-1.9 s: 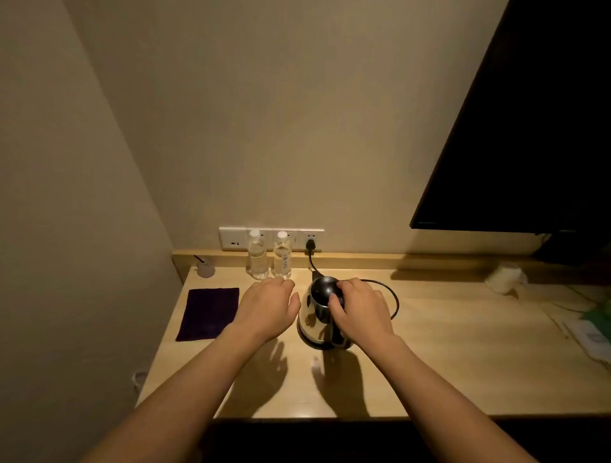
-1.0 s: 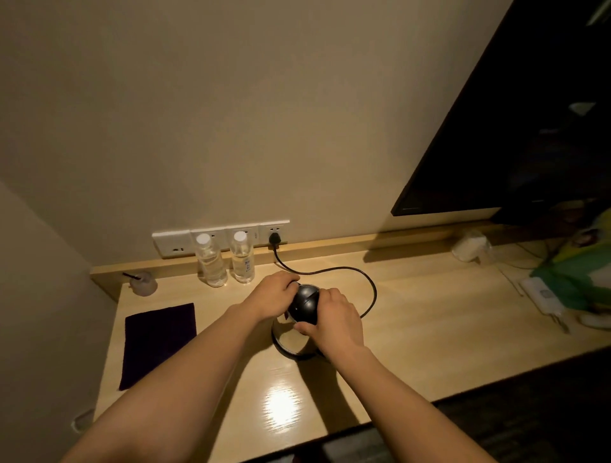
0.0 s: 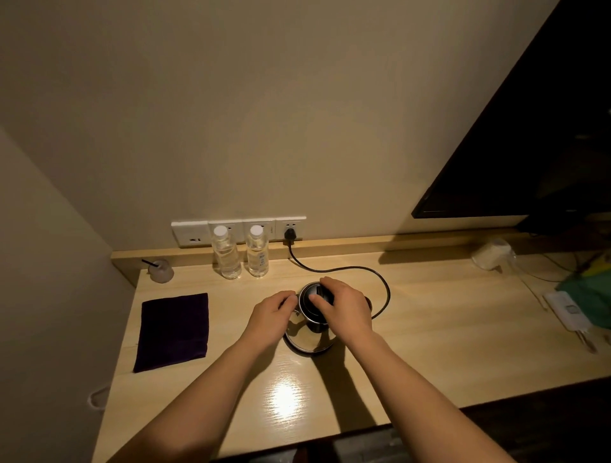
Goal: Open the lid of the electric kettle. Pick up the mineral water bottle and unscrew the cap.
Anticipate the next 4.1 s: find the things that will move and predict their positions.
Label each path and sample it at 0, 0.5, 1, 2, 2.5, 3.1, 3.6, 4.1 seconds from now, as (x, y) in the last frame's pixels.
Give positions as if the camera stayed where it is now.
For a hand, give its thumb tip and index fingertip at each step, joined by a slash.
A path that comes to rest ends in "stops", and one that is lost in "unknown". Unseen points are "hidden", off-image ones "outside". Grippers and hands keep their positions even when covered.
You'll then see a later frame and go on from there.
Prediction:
clear plastic water bottle: (226, 254) (226, 254) (226, 254) (226, 254) (226, 254) (220, 292) (219, 316) (228, 315)
white bottle cap: (221, 231) (221, 231) (221, 231) (221, 231) (224, 232) (211, 266) (215, 286) (220, 282)
left hand: (294, 295)/(306, 299) (294, 291)/(308, 301) (296, 294)/(305, 296) (226, 240)/(217, 227) (222, 238)/(223, 227) (209, 273)/(215, 257) (223, 289)/(230, 269) (234, 290)/(226, 268)
right hand: (311, 292)/(320, 276) (321, 289)/(320, 276) (357, 272)/(340, 266) (283, 270)/(281, 242) (228, 272)/(231, 252) (204, 292)/(214, 261) (204, 312)/(219, 288) (209, 308)/(227, 284)

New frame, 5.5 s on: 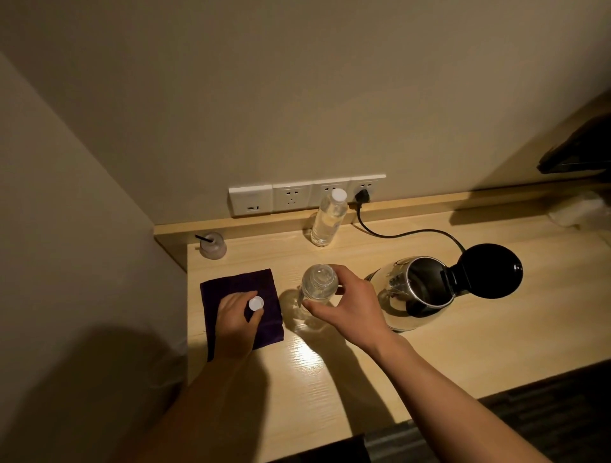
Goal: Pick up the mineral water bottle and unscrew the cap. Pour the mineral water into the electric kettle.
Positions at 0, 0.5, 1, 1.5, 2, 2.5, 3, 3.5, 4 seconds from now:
clear plastic water bottle: (315, 296) (326, 291) (365, 305) (396, 306) (385, 312) (385, 310) (370, 308) (364, 303) (361, 305)
left hand: (259, 315)/(254, 298) (341, 320)/(320, 264) (388, 307)/(367, 277) (427, 330)/(416, 288) (413, 336)/(402, 295) (415, 333)/(399, 301) (398, 328)/(385, 305) (388, 318)/(381, 295) (390, 326)/(377, 303)
right hand: (304, 301)/(319, 268) (317, 298)/(331, 260) (356, 317)/(375, 274) (435, 351)/(464, 324) (400, 343)/(433, 317) stops

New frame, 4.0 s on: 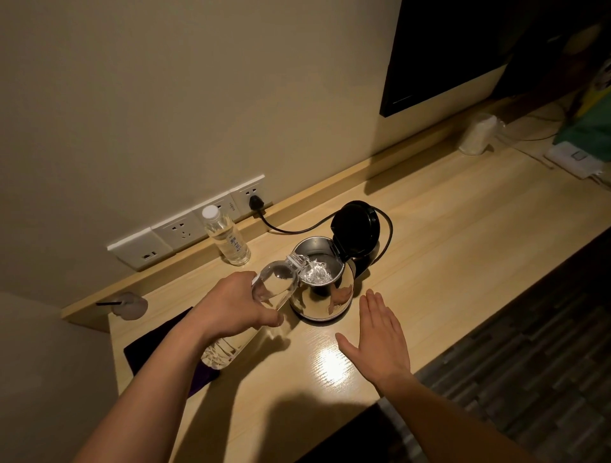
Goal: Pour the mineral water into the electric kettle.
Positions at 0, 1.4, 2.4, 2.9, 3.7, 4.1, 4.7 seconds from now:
clear plastic water bottle: (251, 311) (258, 323) (261, 327) (263, 327) (260, 327) (258, 326) (256, 325)
left hand: (281, 321)/(265, 303) (300, 314)/(267, 326) (302, 299)/(279, 323) (300, 297)/(290, 316) (298, 298)/(283, 317) (297, 296)/(283, 317) (296, 293)/(282, 315)

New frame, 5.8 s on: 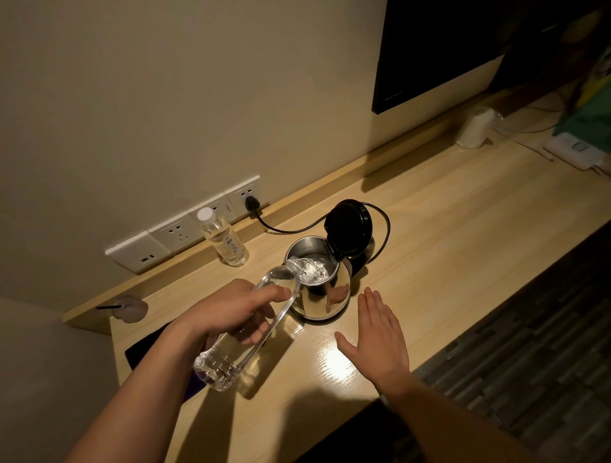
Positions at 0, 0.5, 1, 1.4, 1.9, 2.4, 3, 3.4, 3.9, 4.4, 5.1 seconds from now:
clear plastic water bottle: (247, 326) (247, 325) (247, 325) (247, 324) (246, 322) (245, 322) (242, 321) (242, 319) (240, 318) (238, 315) (234, 309)
left hand: (289, 292)/(276, 319) (290, 293)/(277, 320) (290, 292)/(275, 321) (290, 291)/(274, 322) (290, 288)/(271, 319) (291, 288)/(271, 320) (293, 289)/(268, 321) (290, 290)/(268, 320) (288, 289)/(266, 322) (288, 287)/(264, 319) (283, 285)/(262, 305)

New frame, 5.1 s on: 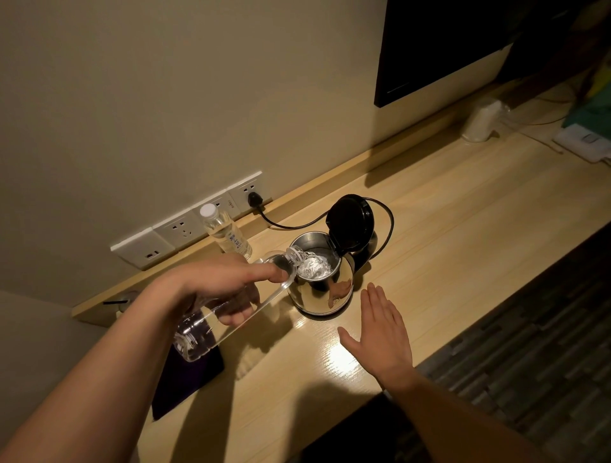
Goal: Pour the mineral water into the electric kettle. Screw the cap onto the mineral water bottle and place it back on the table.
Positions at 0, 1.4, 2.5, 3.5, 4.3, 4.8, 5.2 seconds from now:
clear plastic water bottle: (236, 304) (235, 271) (255, 250) (273, 338) (212, 347) (216, 334) (186, 331)
white bottle cap: hidden (187, 342) (187, 342) (187, 342) (173, 323) (163, 309) (142, 275)
left hand: (285, 281)/(264, 300) (286, 274)/(246, 276) (294, 274)/(265, 241) (236, 293)/(286, 312) (188, 323)/(176, 334) (178, 311)/(167, 308) (155, 277)/(151, 260)
right hand: (341, 324)/(367, 290) (340, 324)/(367, 288) (340, 324)/(367, 289) (302, 323)/(301, 301) (184, 311)/(212, 298) (198, 302)/(211, 292) (152, 307)/(189, 291)

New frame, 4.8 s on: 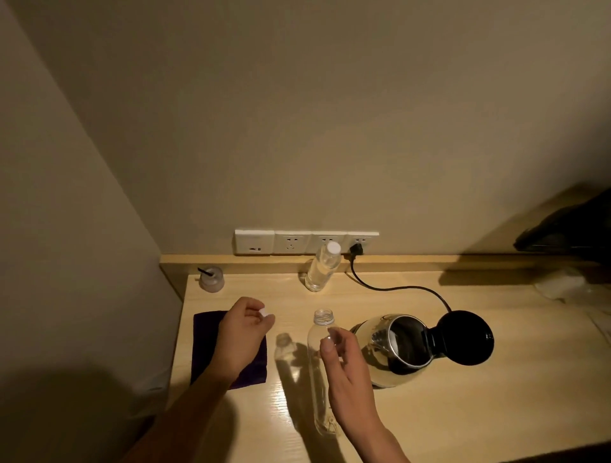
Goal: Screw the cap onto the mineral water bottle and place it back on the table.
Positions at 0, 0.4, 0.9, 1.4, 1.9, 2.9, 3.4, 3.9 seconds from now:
clear plastic water bottle: (325, 373) (322, 366) (332, 369) (339, 372) (339, 381) (326, 380) (302, 299) (292, 268)
white bottle cap: (264, 312) (313, 302) (328, 306) (326, 309) (332, 310) (322, 303) (323, 255) (303, 246)
left hand: (271, 318)/(263, 312) (318, 308)/(313, 288) (330, 309)/(329, 290) (336, 310)/(337, 307) (341, 310)/(340, 314) (337, 305)/(337, 296) (313, 314)/(299, 268) (301, 283)/(294, 248)
right hand: (325, 338)/(325, 329) (318, 337)/(317, 323) (334, 330)/(324, 325) (337, 334)/(328, 324) (341, 338)/(329, 329) (332, 320)/(307, 334) (300, 282)/(317, 270) (301, 254)/(300, 238)

